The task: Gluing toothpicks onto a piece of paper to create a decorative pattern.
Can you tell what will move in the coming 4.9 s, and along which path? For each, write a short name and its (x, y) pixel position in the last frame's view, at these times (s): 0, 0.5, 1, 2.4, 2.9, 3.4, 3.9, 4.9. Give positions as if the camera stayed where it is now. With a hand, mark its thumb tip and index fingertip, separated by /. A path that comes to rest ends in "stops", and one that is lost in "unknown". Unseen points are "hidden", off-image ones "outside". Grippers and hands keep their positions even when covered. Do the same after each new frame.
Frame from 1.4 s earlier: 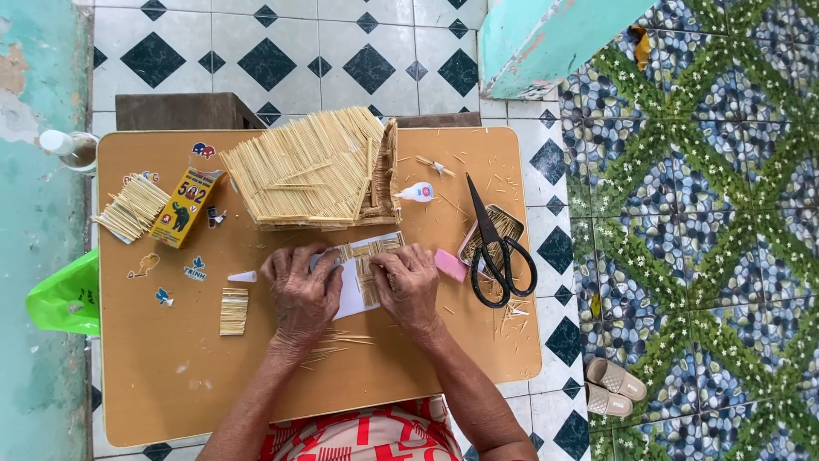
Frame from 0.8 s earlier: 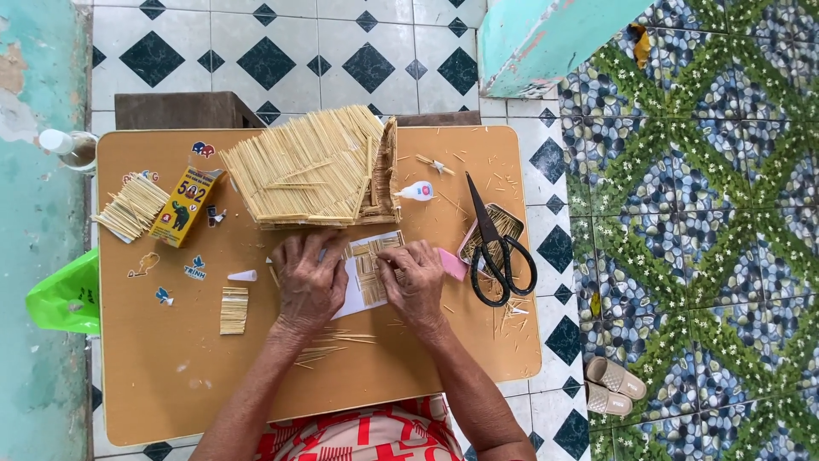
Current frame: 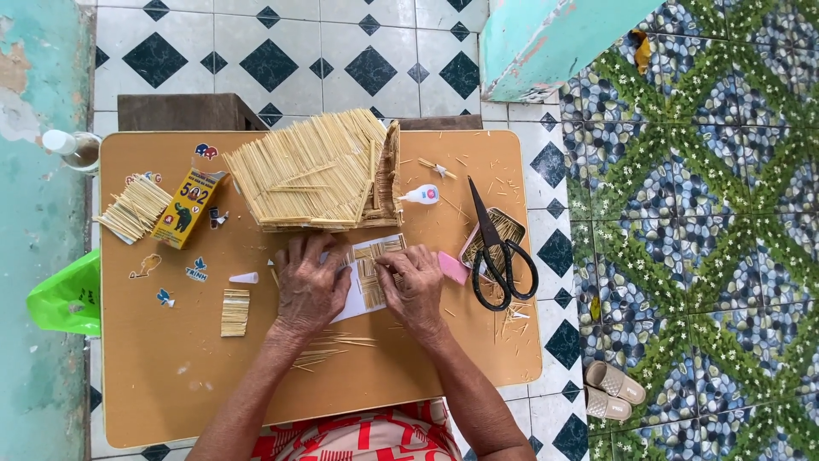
left hand: (343, 271)/(347, 248) (337, 277)/(338, 260) (336, 277)/(338, 262) (337, 269)/(335, 251) (339, 273)/(339, 250) (338, 275)/(336, 255) (338, 278)/(337, 255) (334, 278)/(336, 265)
right hand: (378, 262)/(377, 261) (375, 266)/(372, 265) (372, 269)/(369, 267) (422, 251)/(422, 247) (407, 256)/(399, 254) (359, 273)/(340, 263) (361, 273)/(345, 264) (376, 267)/(356, 260)

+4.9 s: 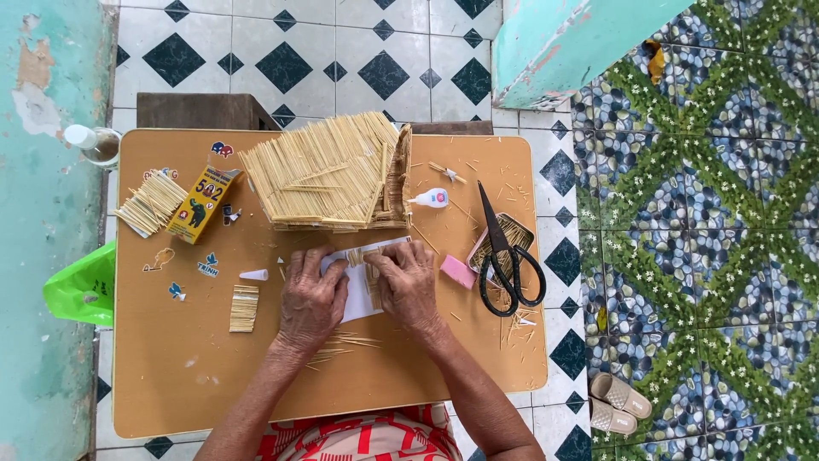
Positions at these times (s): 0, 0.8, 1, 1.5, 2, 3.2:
right hand: (384, 268)/(365, 260) (375, 270)/(356, 262) (378, 269)/(359, 259) (378, 269)/(360, 264) (367, 276)/(355, 276) (366, 276)/(352, 274)

